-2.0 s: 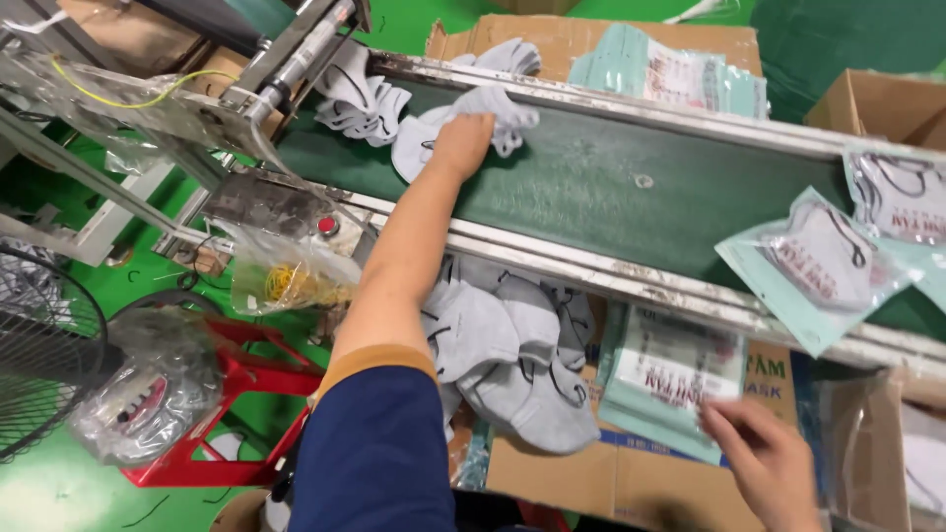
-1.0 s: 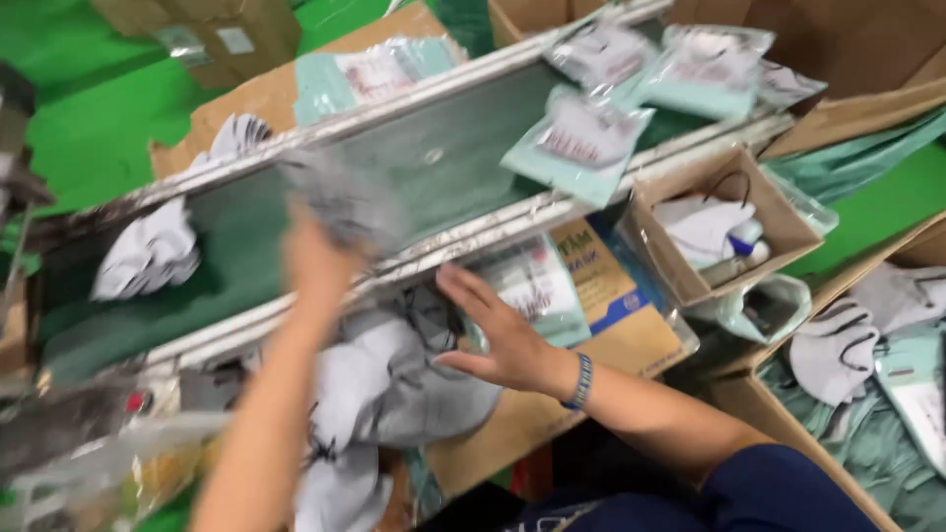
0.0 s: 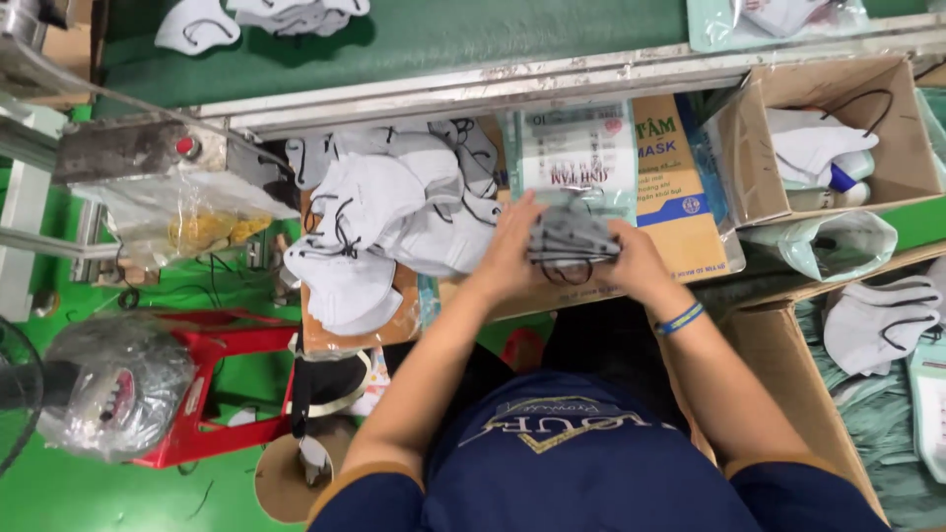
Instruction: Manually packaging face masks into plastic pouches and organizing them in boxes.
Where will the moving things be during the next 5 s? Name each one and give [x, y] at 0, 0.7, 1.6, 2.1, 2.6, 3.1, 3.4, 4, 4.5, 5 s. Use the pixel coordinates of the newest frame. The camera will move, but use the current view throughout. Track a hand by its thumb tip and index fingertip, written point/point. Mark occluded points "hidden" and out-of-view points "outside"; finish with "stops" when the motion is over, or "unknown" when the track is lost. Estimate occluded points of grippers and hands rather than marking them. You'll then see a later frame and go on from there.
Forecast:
stack of grey face masks: [572, 239] [622, 264] [590, 292] [562, 216] [614, 344] [609, 351] [618, 362] outside stops
mint printed plastic pouch: [573, 160] [573, 160] [577, 160] [642, 190] [600, 339] [609, 340] [618, 353] outside stops
stack of grey face masks: [879, 322] [879, 322] [879, 322] [879, 322] [879, 322] [879, 322] [879, 322] [836, 320] [928, 312] [564, 256]
left hand: [565, 270]/[550, 203] [583, 330]/[578, 235] [590, 297]/[598, 263] [564, 225]/[562, 211] [610, 328]/[627, 319] [579, 322]/[575, 292] [553, 334]/[565, 321] [610, 211]/[615, 193] [593, 272]/[596, 234] [559, 287]/[546, 220]
right hand: [589, 273]/[588, 226] [589, 298]/[585, 243] [581, 197]/[561, 187] [584, 219]/[581, 181] [591, 322]/[588, 266] [615, 319]/[609, 310] [659, 338]/[650, 323] [827, 338]/[876, 357] [888, 327]/[911, 338] [572, 288]/[574, 224]

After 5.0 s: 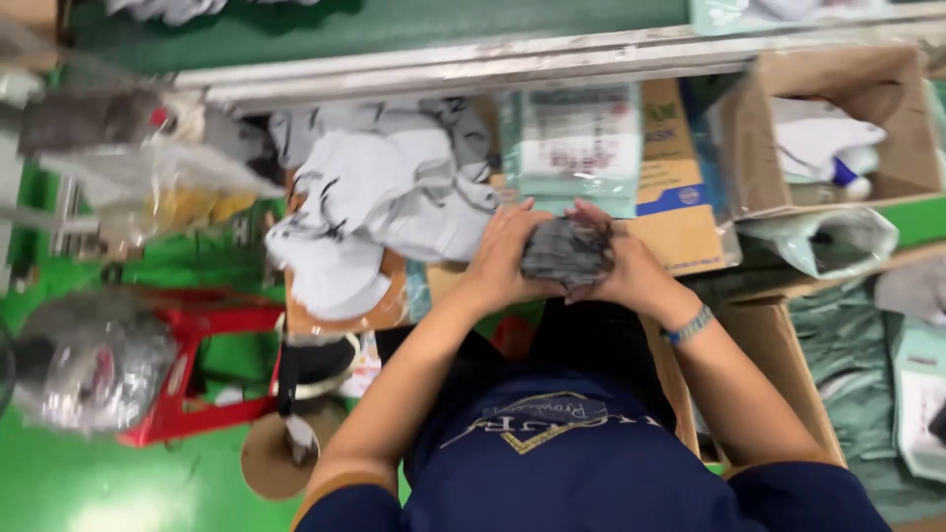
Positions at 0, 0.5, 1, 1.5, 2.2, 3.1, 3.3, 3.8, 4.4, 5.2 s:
stack of grey face masks: [566, 251] [610, 257] [539, 257] [596, 286] [561, 212] [621, 339] [599, 338] outside outside outside
mint printed plastic pouch: [576, 148] [576, 148] [576, 148] [584, 143] [652, 179] [621, 329] [600, 328] outside outside outside
stack of grey face masks: outside outside outside outside outside outside outside outside outside [592, 219]
left hand: [560, 283]/[549, 214] [570, 285]/[564, 224] [539, 293]/[543, 262] [590, 291]/[591, 256] [538, 217]/[540, 204] [583, 303]/[572, 271] [578, 313]/[572, 301] outside outside [574, 239]/[571, 113]
right hand: [574, 285]/[579, 219] [590, 266]/[581, 243] [607, 230]/[605, 210] [594, 183]/[589, 168] [580, 208]/[578, 175] [625, 300]/[622, 293] [613, 302]/[617, 297] [833, 203]/[853, 171] [632, 148]/[627, 139] [594, 250]/[598, 217]

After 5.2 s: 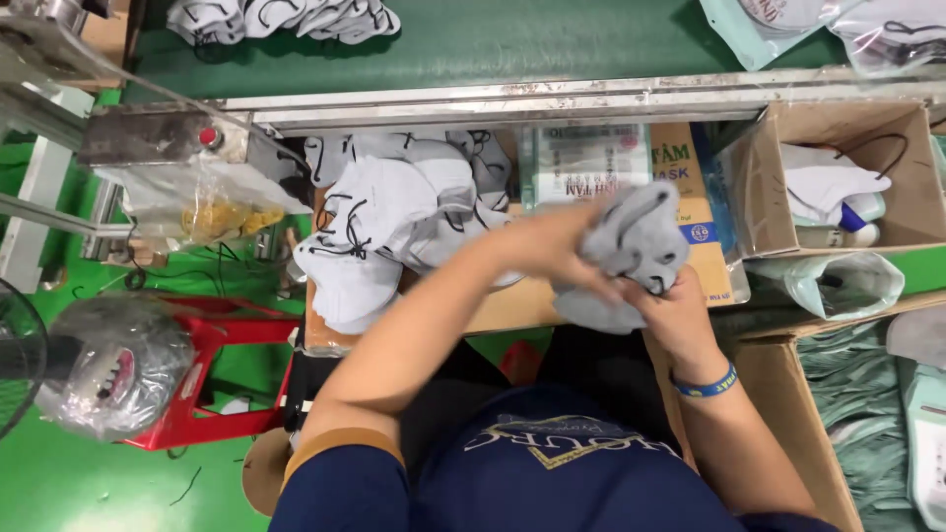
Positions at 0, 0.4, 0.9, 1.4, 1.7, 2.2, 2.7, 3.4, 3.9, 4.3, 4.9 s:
stack of grey face masks: [628, 254] [600, 261] [652, 271] [581, 293] [608, 320] [611, 313] [606, 215] [645, 413] [635, 382] [657, 377] [731, 362]
mint printed plastic pouch: [588, 166] [588, 166] [588, 166] [588, 166] [598, 185] [606, 196] [669, 214] [648, 404] [646, 372] [667, 366] [738, 350]
left hand: [611, 273]/[612, 157] [590, 305]/[586, 225] [603, 322]/[597, 242] [565, 287]/[576, 248] [603, 326]/[598, 286] [598, 314]/[600, 272] [586, 230]/[585, 219] [629, 419]/[646, 413] [614, 356]/[614, 347] [616, 362]/[622, 340] [652, 337]/[648, 318]
right hand: [625, 284]/[629, 253] [602, 301]/[614, 238] [611, 304]/[610, 267] [624, 243]/[616, 230] [617, 244]/[625, 237] [604, 220]/[585, 213] [595, 249]/[596, 199] [639, 386]/[635, 359] [655, 357]/[649, 351] [691, 373]/[676, 350] [805, 335]/[792, 321]

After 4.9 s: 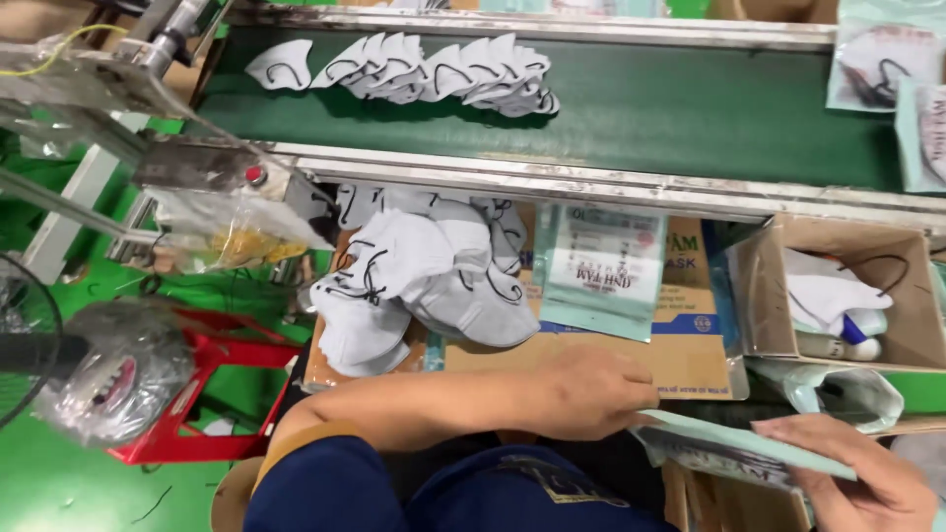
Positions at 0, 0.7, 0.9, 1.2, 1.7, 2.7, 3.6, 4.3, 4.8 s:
stack of grey face masks: [724, 461] [851, 126] [837, 73] [837, 73] [837, 73] hidden hidden hidden hidden
mint printed plastic pouch: [732, 451] [827, 113] [830, 85] [830, 85] [830, 85] hidden hidden hidden hidden
stack of grey face masks: [495, 77] [495, 77] [495, 77] [509, 73] [644, 163] [582, 370] [633, 377] [615, 394] [617, 388]
mint printed plastic pouch: [603, 269] [603, 269] [603, 269] [603, 269] [603, 269] [603, 269] [603, 269] [611, 266] [638, 286]
left hand: [647, 427]/[645, 407] [721, 142]/[704, 114] [535, 122]/[539, 40] [513, 110]/[524, 80] [634, 214]/[611, 163] [570, 404]/[576, 329] [600, 394]/[605, 348] [601, 396]/[611, 336] [603, 392]/[619, 359]
right hand: [798, 446]/[786, 430] [902, 401]/[891, 387] [892, 401]/[881, 384] [777, 343]/[769, 335] [573, 266]/[629, 214] [589, 381]/[599, 343] [636, 393]/[640, 358] [622, 327]/[623, 316] [624, 293]/[608, 286]

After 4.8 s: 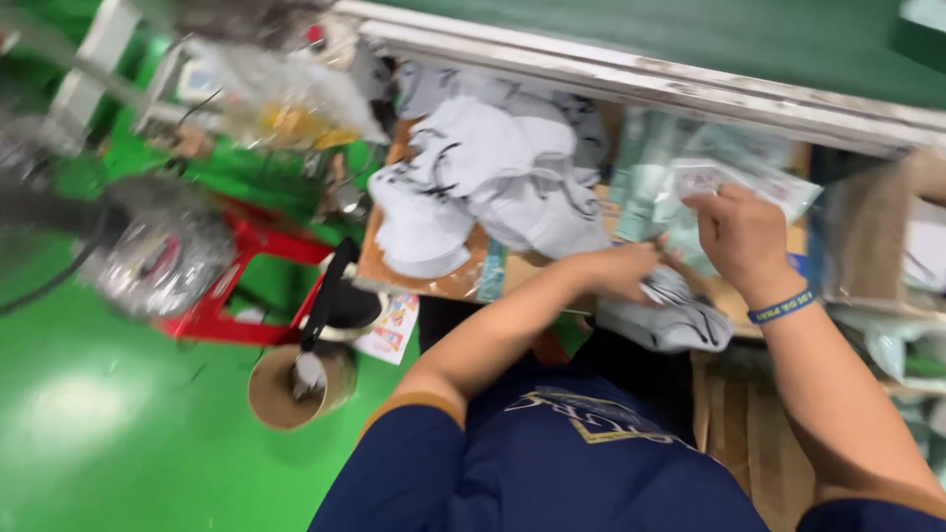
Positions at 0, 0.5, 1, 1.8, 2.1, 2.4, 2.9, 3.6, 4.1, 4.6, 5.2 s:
stack of grey face masks: [668, 310] [685, 238] [683, 349] [685, 376] [945, 3] outside stops
mint printed plastic pouch: [732, 199] [794, 244] [682, 346] [694, 363] outside outside stops
stack of grey face masks: outside outside outside outside outside outside [819, 41] [656, 361] [665, 292] [677, 270] [638, 305]
left hand: [654, 312]/[674, 282] [676, 239]/[676, 221] [678, 350]/[697, 345] [674, 322]/[688, 304] outside outside [730, 154]/[731, 78] [644, 380]/[644, 277] [642, 303]/[652, 241] [642, 293]/[659, 247] [615, 314]/[629, 284]
right hand: [702, 211]/[686, 201] [684, 259]/[697, 217] [657, 358]/[661, 323] [791, 344]/[778, 330] [944, 321]/[943, 301] [859, 277]/[854, 268] [685, 196]/[747, 128] [686, 412]/[663, 352] [665, 302]/[674, 275] [675, 293]/[685, 259] [693, 287]/[697, 267]

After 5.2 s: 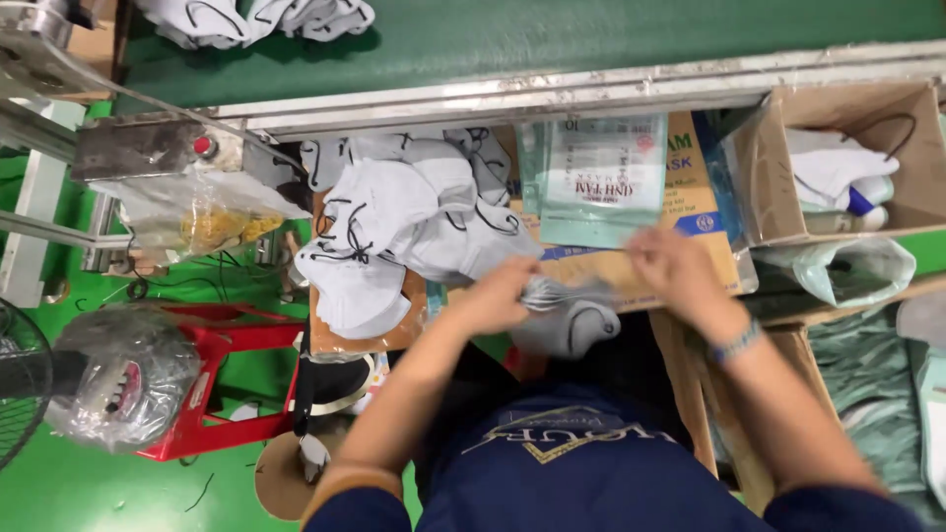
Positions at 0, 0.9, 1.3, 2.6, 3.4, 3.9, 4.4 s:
stack of grey face masks: [566, 313] [582, 275] [571, 223] [621, 366] [669, 338] [692, 364] [815, 149]
mint printed plastic pouch: [602, 177] [605, 201] [646, 194] [621, 353] [675, 331] [690, 355] [790, 132]
left hand: [557, 324]/[564, 292] [540, 284]/[577, 240] [568, 234]/[568, 213] [578, 341]/[567, 328] [629, 321]/[644, 307] [625, 332]/[636, 318] [683, 107]/[665, 98]
right hand: [622, 277]/[621, 257] [633, 215]/[611, 211] [568, 253]/[565, 203] [663, 334]/[647, 324] [701, 331]/[692, 308] [702, 354]/[696, 337] [931, 290]/[891, 285]

